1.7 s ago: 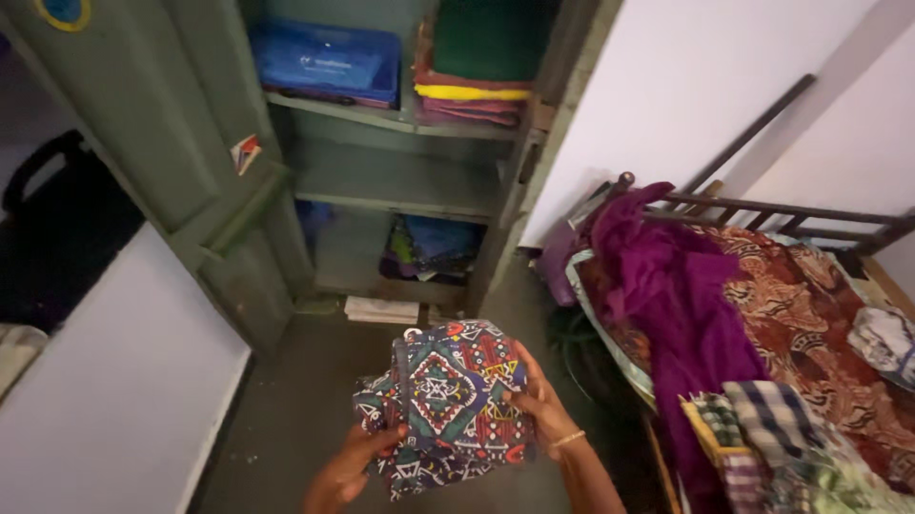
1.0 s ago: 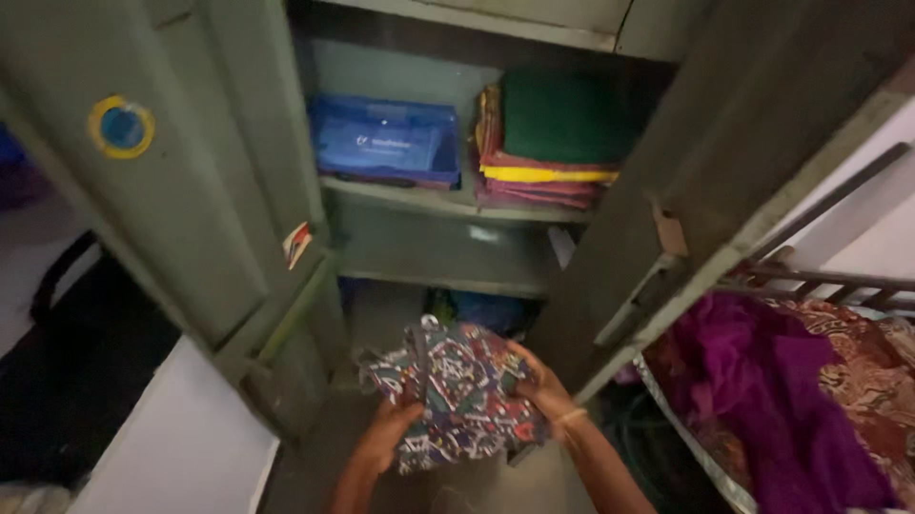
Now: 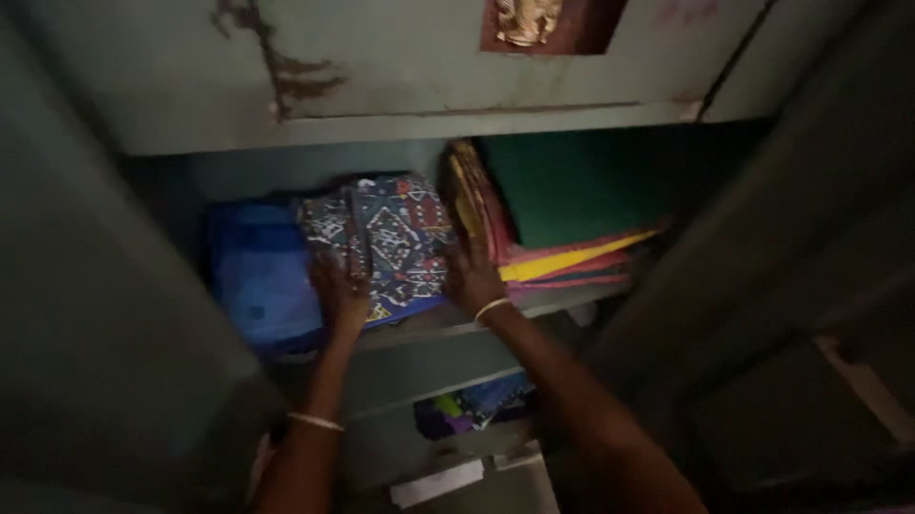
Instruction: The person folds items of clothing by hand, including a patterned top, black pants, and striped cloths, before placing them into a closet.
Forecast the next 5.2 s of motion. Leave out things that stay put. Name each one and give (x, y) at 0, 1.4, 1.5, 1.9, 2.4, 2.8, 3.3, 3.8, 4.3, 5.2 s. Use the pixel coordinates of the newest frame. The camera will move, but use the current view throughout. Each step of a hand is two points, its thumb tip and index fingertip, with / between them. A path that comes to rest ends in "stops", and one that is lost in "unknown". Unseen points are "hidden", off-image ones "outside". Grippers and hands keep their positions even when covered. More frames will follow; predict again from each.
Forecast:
left hand: (361, 274)/(322, 250) outside outside outside outside outside outside outside outside outside
right hand: (448, 280)/(446, 242) outside outside outside outside outside outside outside outside outside

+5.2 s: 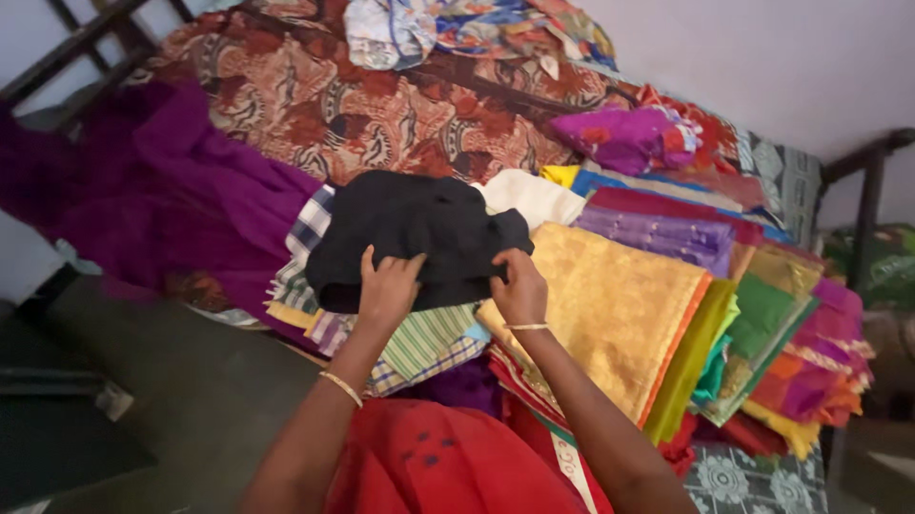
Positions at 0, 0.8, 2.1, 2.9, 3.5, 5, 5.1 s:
black short pants: (412, 238) (396, 236) (373, 227) (356, 226) (445, 213) (475, 221) (511, 221)
left hand: (418, 283)/(420, 257) (461, 265)/(457, 265) (481, 222)/(492, 219) (497, 227)/(509, 226) (458, 214)/(469, 204) (497, 208)/(505, 190) (488, 218)/(489, 204)
right hand: (498, 281)/(501, 265) (486, 258)/(491, 235) (439, 244)/(451, 216) (438, 266)/(445, 240) (571, 211)/(579, 210) (563, 232)/(567, 209) (645, 220)/(650, 190)

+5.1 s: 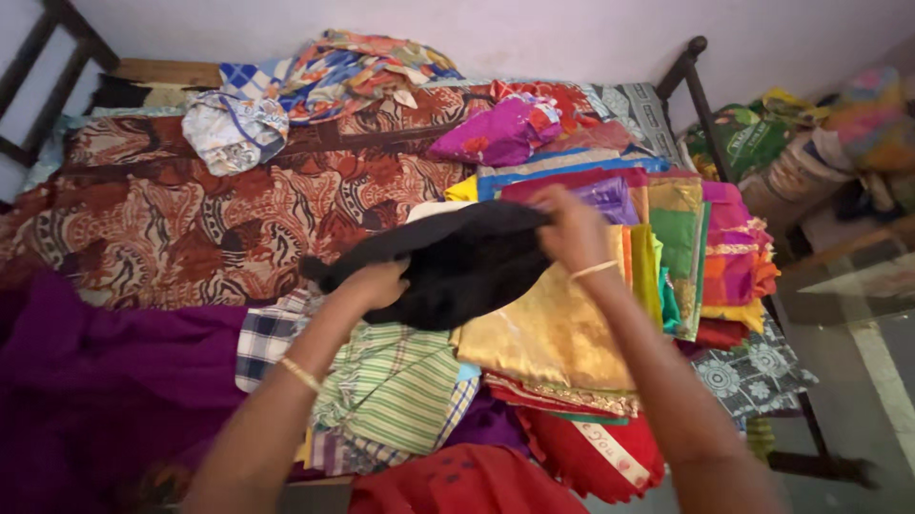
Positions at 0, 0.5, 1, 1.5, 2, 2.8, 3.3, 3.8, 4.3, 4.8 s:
black short pants: (443, 264) (452, 215) (436, 311) (412, 324) (363, 315) (303, 331) (336, 434) (379, 365) (380, 359) (353, 501)
left hand: (420, 276)/(415, 262) (358, 158)/(343, 160) (360, 411)/(358, 401) (343, 407)/(317, 404) (364, 403)/(339, 378) (297, 378)/(297, 357) (345, 386)/(377, 397) (357, 407)/(334, 390) (330, 449)/(357, 446) (333, 486)/(365, 453)
right hand: (545, 225)/(536, 200) (596, 145)/(589, 133) (543, 355)/(551, 333) (516, 358)/(506, 354) (366, 396)/(322, 360) (360, 322)/(340, 305) (398, 511)/(352, 498) (344, 302)/(334, 280) (397, 404)/(375, 366) outside

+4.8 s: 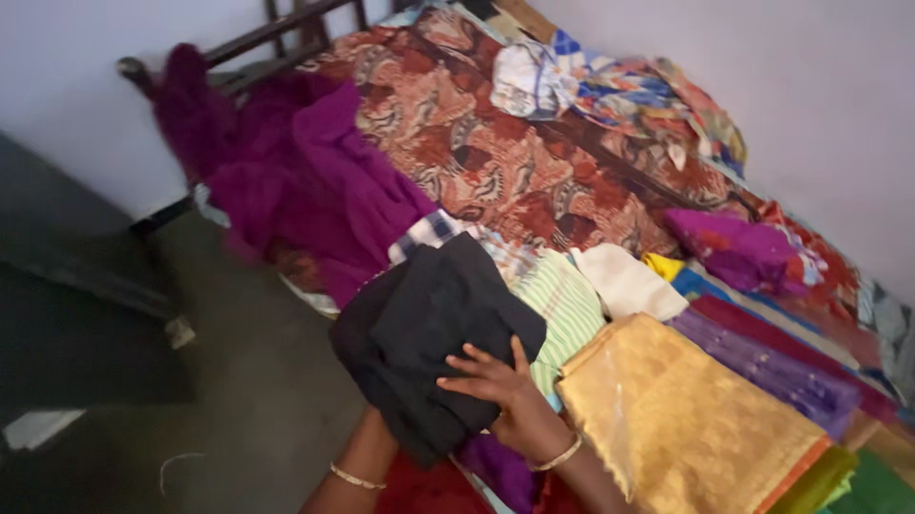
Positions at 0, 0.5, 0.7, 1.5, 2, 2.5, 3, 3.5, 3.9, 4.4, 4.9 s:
black short pants: (433, 343) (184, 433) outside outside outside outside outside hidden hidden hidden hidden
left hand: (408, 327)/(436, 333) (186, 402)/(239, 387) (4, 475)/(87, 441) outside outside outside outside outside outside (329, 486)/(360, 445) (436, 351)/(453, 315)
right hand: (499, 421)/(445, 387) (232, 445)/(230, 406) (35, 505)/(59, 452) outside outside outside outside (0, 461)/(29, 413) outside outside/(403, 512) (471, 379)/(502, 362)

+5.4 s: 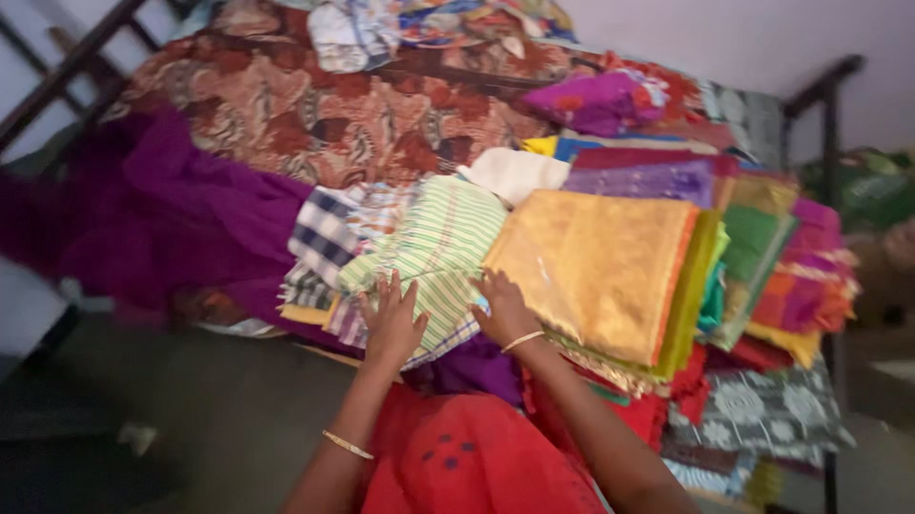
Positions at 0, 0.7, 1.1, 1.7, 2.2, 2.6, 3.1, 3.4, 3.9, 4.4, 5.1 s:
light green striped cloth: (433, 250) (469, 225) (442, 192) (442, 36) (485, 161) (438, 195) (423, 205) (408, 202) (397, 205) (386, 177) (441, 133)
left hand: (426, 314)/(411, 280) (417, 302)/(399, 280) (427, 219)/(382, 162) (254, 86)/(261, 77) (436, 103)/(447, 99) (449, 178)/(454, 179) (400, 190)/(408, 190) (328, 205)/(327, 199) (429, 203)/(428, 173) (471, 155)/(467, 157) (332, 46)/(348, 49)
right hand: (473, 310)/(473, 279) (486, 290)/(470, 274) (518, 151)/(498, 157) outside (574, 132)/(560, 139) (473, 161)/(479, 157) (432, 180)/(435, 197) (492, 186)/(487, 189) (441, 185)/(442, 186) (484, 137)/(462, 144) (600, 67)/(578, 74)

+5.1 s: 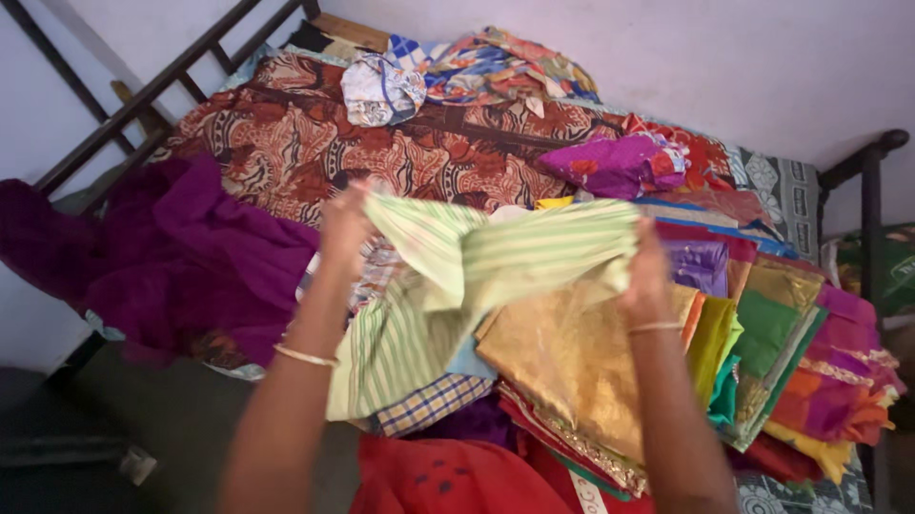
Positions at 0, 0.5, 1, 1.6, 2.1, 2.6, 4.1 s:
light green striped cloth: (472, 271) (487, 257) (504, 278) (499, 236) (502, 91) (491, 187) (519, 270)
left hand: (366, 189)/(382, 189) (240, 190)/(246, 186) (451, 298)/(444, 248) (343, 161)/(358, 166) outside (129, 128)/(130, 121) (403, 234)/(398, 232)
right hand: (647, 218)/(621, 214) (788, 217)/(768, 211) (580, 307)/(582, 265) (717, 217)/(708, 225) outside (897, 87)/(884, 99) (677, 266)/(683, 259)

